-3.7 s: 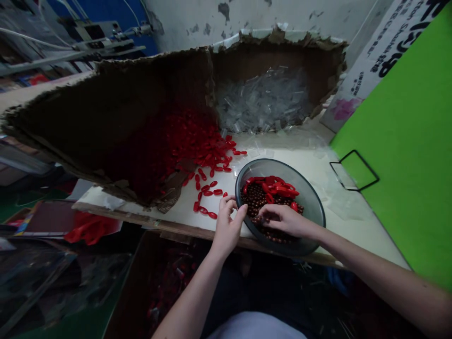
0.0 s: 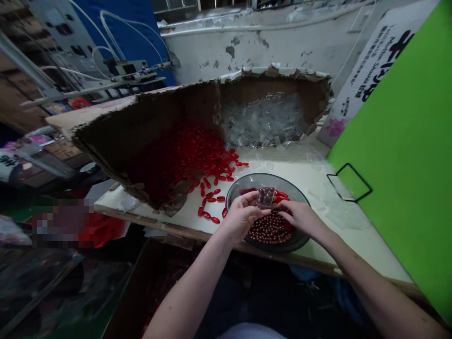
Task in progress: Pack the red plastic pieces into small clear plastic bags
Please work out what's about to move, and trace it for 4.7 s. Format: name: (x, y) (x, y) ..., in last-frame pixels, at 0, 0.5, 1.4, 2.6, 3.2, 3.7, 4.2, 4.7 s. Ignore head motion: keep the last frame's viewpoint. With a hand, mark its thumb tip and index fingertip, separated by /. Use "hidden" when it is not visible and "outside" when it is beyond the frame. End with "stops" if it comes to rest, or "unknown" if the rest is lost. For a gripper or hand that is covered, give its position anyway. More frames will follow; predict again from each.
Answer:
small clear plastic container: (266, 198) (263, 197) (260, 198) (262, 209) (263, 211) (263, 213) (265, 202) (267, 203)
red plastic cap: hidden hidden (285, 200) (281, 207) (279, 204) (276, 196) (274, 193) (275, 198)
left hand: (266, 215)/(268, 195) (259, 215)/(265, 195) (259, 211)/(263, 198) (263, 206)/(265, 206) (265, 209)/(265, 210) (267, 210)/(267, 212) (271, 197)/(272, 199) (268, 198)/(269, 202)
right hand: (280, 213)/(277, 211) (283, 228)/(280, 222) (292, 196)/(283, 197) (282, 212)/(280, 205) (279, 197)/(279, 192) (274, 203)/(274, 194) (279, 198)/(276, 191) (275, 190)/(270, 189)

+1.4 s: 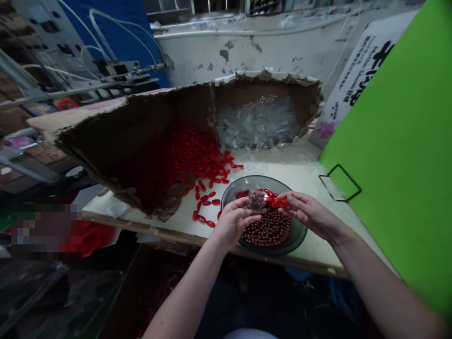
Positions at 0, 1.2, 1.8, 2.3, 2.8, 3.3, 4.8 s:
small clear plastic container: (256, 201) (257, 212) (259, 214) (259, 216) (260, 205) (262, 206) (263, 218)
red plastic cap: (280, 202) (276, 209) (274, 207) (271, 198) (269, 196) (270, 200) (274, 213)
left hand: (255, 214)/(258, 201) (258, 209)/(261, 209) (260, 212)/(261, 213) (263, 213)/(263, 214) (266, 199)/(268, 202) (264, 201)/(264, 204) (275, 215)/(271, 220)
right hand: (286, 198)/(278, 199) (277, 214)/(275, 208) (274, 200)/(274, 195) (269, 206)/(269, 197) (274, 201)/(271, 193) (270, 192)/(265, 192) (314, 182)/(301, 183)

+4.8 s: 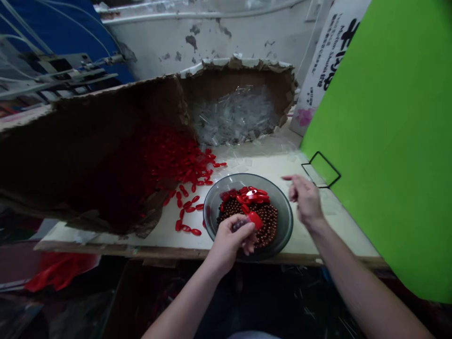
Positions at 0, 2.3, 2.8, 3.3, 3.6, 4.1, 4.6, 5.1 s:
small clear plastic container: hidden (233, 231) (238, 203) (243, 203) (244, 209) (236, 203) (235, 200) (219, 200)
right hand: (294, 179)/(282, 180) (237, 235)/(236, 228) (240, 211)/(241, 201) (249, 213)/(241, 192) (248, 216)/(243, 195) (244, 206)/(235, 189) (244, 202)/(233, 190) (242, 208)/(243, 205)

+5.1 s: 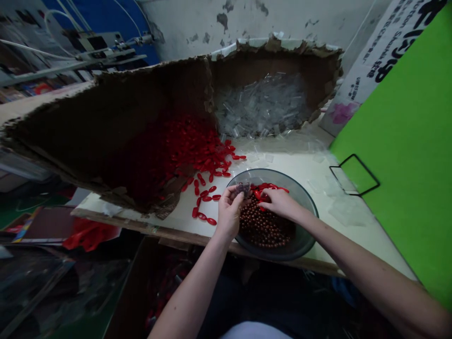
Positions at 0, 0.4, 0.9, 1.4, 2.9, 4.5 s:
small clear plastic container: (242, 192) (251, 194) (250, 198) (250, 199) (263, 212) hidden
red plastic cap: (262, 196) (266, 189) (261, 190) (259, 191) (271, 205) hidden
left hand: (244, 193)/(240, 189) (251, 197)/(251, 190) (256, 199)/(255, 193) (258, 200)/(260, 194) (268, 209)/(266, 209) unknown
right hand: (261, 203)/(263, 200) (265, 192)/(265, 191) (266, 194)/(253, 186) (263, 194)/(257, 186) (275, 169)/(263, 175) (328, 196)/(322, 193)

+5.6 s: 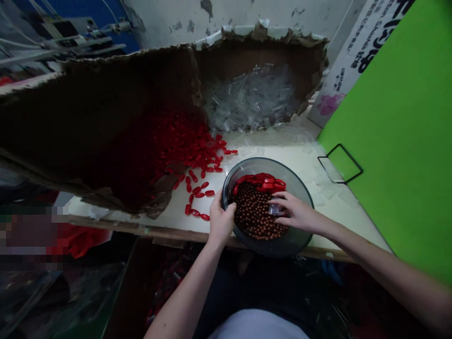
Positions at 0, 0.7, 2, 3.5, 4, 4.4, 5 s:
small clear plastic container: (275, 209) (266, 224) (255, 194) (239, 192) (248, 192) (245, 191) (246, 197)
left hand: (234, 203)/(232, 187) (245, 201)/(244, 182) (253, 213)/(258, 191) (241, 187)/(243, 188) (253, 192)/(254, 191) (247, 202)/(250, 189) (245, 192)/(252, 191)
right hand: (275, 216)/(268, 205) (261, 223)/(259, 224) (261, 196)/(259, 181) (265, 186)/(264, 185) (269, 192)/(265, 184) (273, 192)/(266, 184) (271, 184)/(268, 179)

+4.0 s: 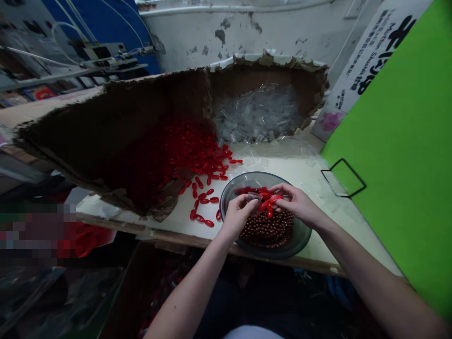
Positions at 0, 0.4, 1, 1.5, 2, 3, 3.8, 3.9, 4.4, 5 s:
small clear plastic container: (253, 200) (250, 198) (251, 204) (257, 207) (252, 206) (263, 213) (275, 230) (273, 228) hidden hidden
red plastic cap: (275, 199) (273, 197) (273, 194) (263, 200) (259, 200) (269, 204) (283, 229) (282, 225) hidden hidden
left hand: (258, 200)/(259, 199) (251, 209)/(255, 197) (250, 199)/(257, 199) (258, 205)/(263, 206) (257, 203)/(259, 204) (266, 207)/(265, 208) (278, 214)/(276, 229) (276, 209)/(274, 224) unknown
right hand: (272, 201)/(269, 193) (277, 200)/(270, 193) (275, 193)/(272, 188) (264, 199)/(260, 199) (260, 203)/(255, 201) (297, 190)/(282, 178) (278, 191)/(259, 191) (290, 184)/(267, 184) (315, 207)/(319, 204) (293, 206)/(290, 199)

